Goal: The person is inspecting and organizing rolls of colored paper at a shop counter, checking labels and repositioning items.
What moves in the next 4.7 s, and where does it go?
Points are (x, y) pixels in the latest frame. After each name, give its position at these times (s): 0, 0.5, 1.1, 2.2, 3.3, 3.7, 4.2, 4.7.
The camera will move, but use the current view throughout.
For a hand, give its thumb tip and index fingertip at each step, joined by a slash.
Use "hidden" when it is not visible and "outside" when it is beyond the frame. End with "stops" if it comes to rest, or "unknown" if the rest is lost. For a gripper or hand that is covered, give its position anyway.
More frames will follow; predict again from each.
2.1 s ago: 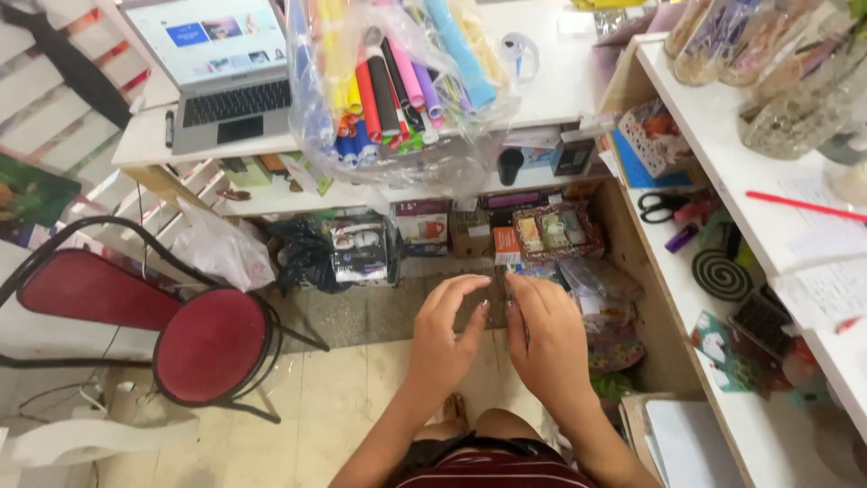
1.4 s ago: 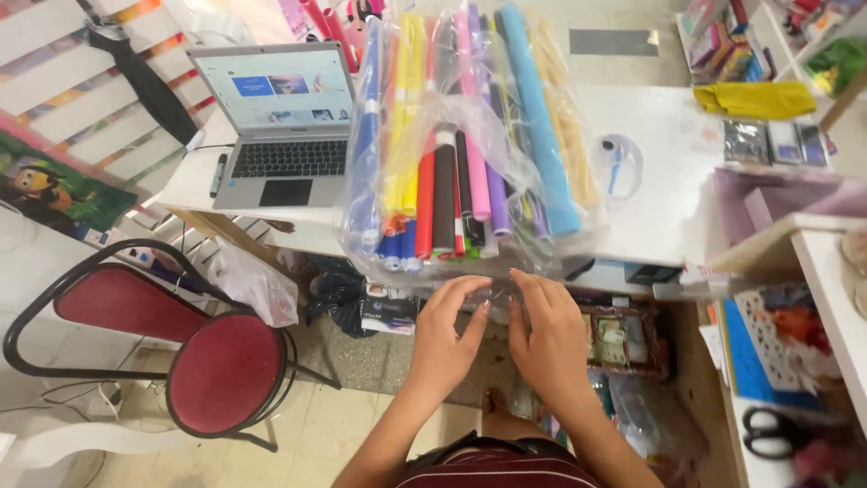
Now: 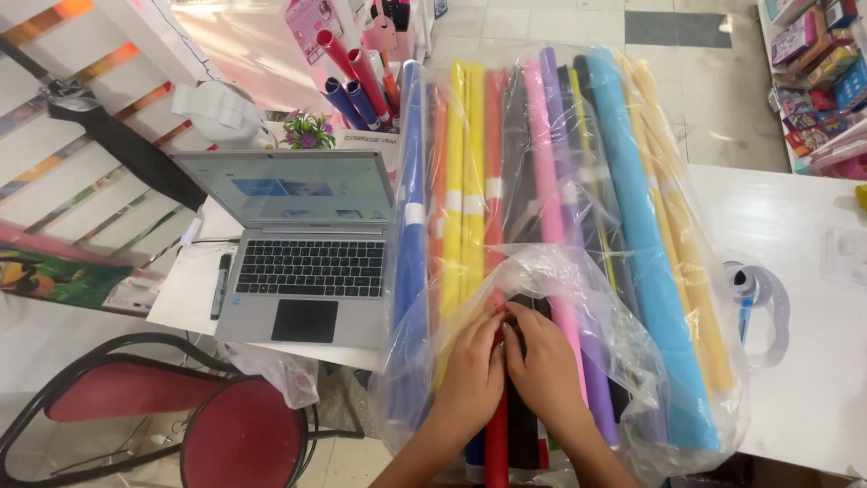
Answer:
red paper roll with white label: (494, 264) (492, 265) (494, 326) (547, 456) outside outside outside outside
left hand: (497, 343)/(506, 309) (501, 343)/(504, 304) (498, 363)/(505, 328) outside/(536, 443) outside outside outside outside
right hand: (511, 328)/(506, 306) (507, 322)/(505, 295) (507, 345)/(512, 326) outside outside outside unknown

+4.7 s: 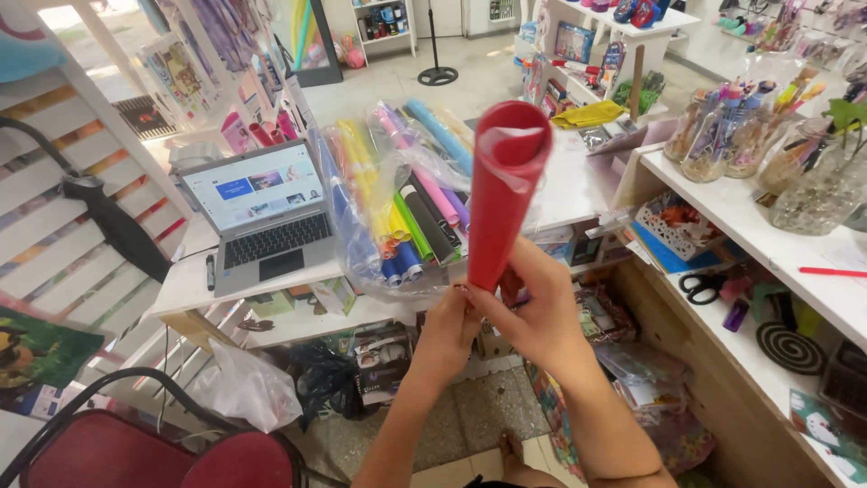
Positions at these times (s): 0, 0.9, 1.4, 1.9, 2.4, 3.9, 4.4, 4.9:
red paper roll with white label: (488, 251) (541, 197) (548, 164) (555, 144) (580, 171) (512, 180) (518, 177) (565, 171)
left hand: (479, 306)/(487, 288) (514, 301)/(514, 275) (512, 248)/(518, 230) (515, 208)/(524, 195) (511, 177)/(506, 158) (501, 154)/(511, 148) (511, 162)/(519, 154) (559, 160)/(576, 158)
right hand: (461, 282)/(471, 273) (521, 191)/(534, 170) (519, 180)/(531, 159) (525, 172)/(535, 147) (553, 166)/(588, 155) (510, 213)/(507, 210) (525, 194)/(507, 200) (572, 182)/(554, 207)

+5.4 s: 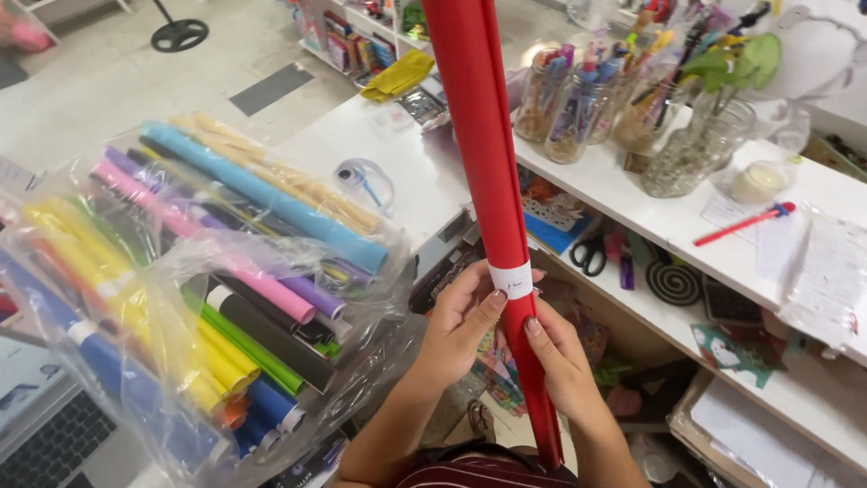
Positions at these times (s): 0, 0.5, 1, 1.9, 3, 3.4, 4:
red paper roll with white label: (512, 287) (577, 401) outside outside hidden hidden hidden
left hand: (504, 293)/(523, 262) (566, 418)/(598, 389) outside outside unknown
right hand: (526, 321)/(499, 332) (577, 448)/(548, 419) outside outside unknown

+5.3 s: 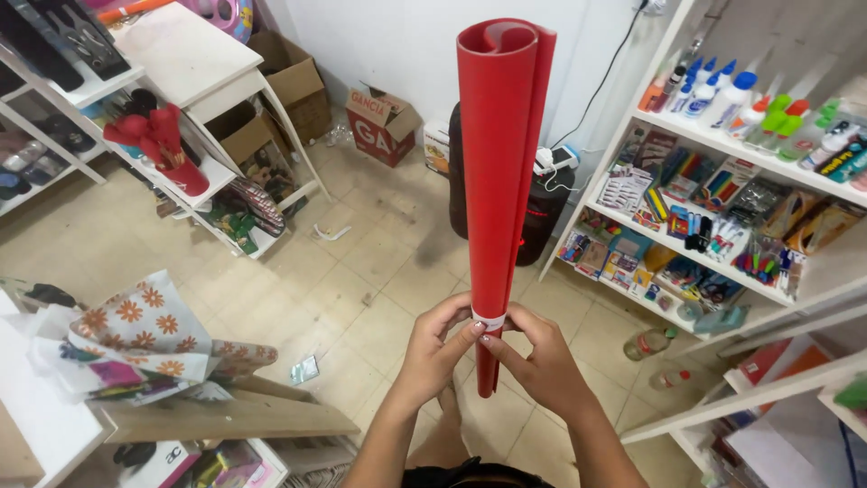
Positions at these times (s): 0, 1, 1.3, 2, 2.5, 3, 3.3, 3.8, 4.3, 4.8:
red paper roll with white label: (489, 301) (411, 82) (404, 27) outside outside outside outside outside outside outside
left hand: (486, 320)/(497, 297) (401, 95)/(401, 73) (402, 38)/(399, 27) outside outside outside outside outside outside outside
right hand: (482, 334)/(476, 319) (406, 117)/(401, 109) (403, 53)/(399, 46) (361, 0)/outside outside outside outside outside outside outside

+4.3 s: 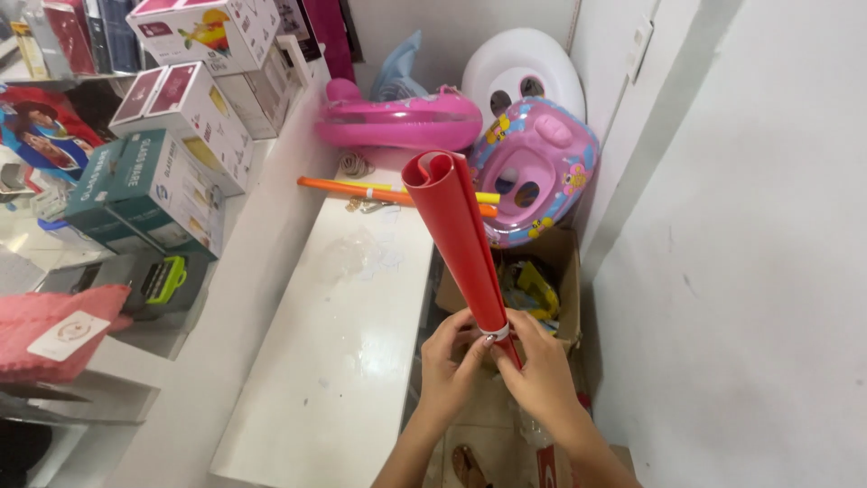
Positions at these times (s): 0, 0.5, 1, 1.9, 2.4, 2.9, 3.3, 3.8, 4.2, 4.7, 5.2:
red paper roll with white label: (488, 312) (438, 239) (417, 189) (396, 162) (390, 178) (395, 189) (395, 186) (386, 176) (386, 176) (386, 176) hidden
left hand: (490, 334)/(486, 304) (439, 248)/(433, 229) (411, 189)/(403, 182) (389, 164)/(370, 157) (389, 193)/(377, 175) (393, 192)/(382, 181) (388, 192)/(376, 187) (359, 190)/(355, 187) (324, 229)/(318, 225) (290, 394)/(274, 389) outside
right hand: (494, 344)/(490, 311) (455, 276)/(462, 250) (434, 211)/(434, 196) (403, 176)/(399, 171) (397, 190)/(396, 185) (400, 197)/(397, 187) (395, 199)/(387, 189) (367, 190)/(357, 185) (336, 226)/(319, 223) (297, 371)/(275, 377) outside

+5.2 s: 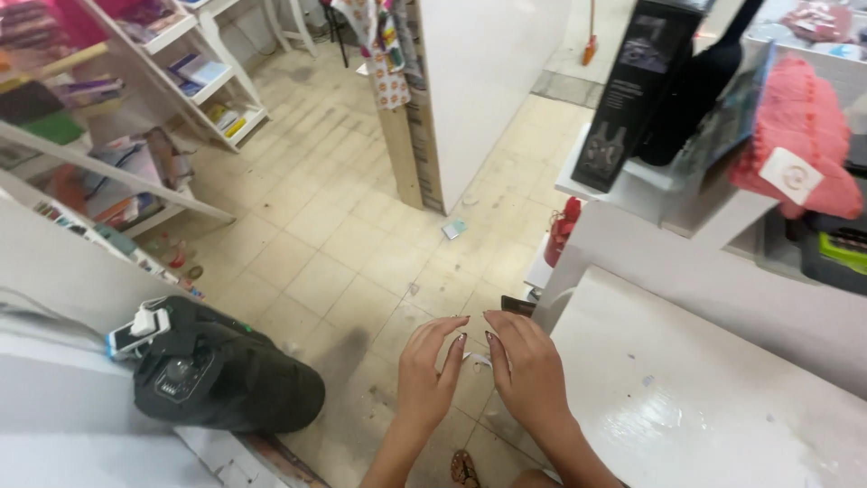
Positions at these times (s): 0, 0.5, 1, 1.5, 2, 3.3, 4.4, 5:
left hand: (462, 337)/(468, 321) (375, 295)/(381, 281) (335, 210)/(335, 197) (275, 170)/(278, 165) (197, 128)/(202, 123) (167, 29)/(176, 29) outside outside
right hand: (492, 337)/(484, 317) (412, 280)/(400, 264) (372, 200)/(351, 189) (309, 167)/(297, 157) (223, 126)/(223, 117) (187, 32)/(192, 30) outside outside

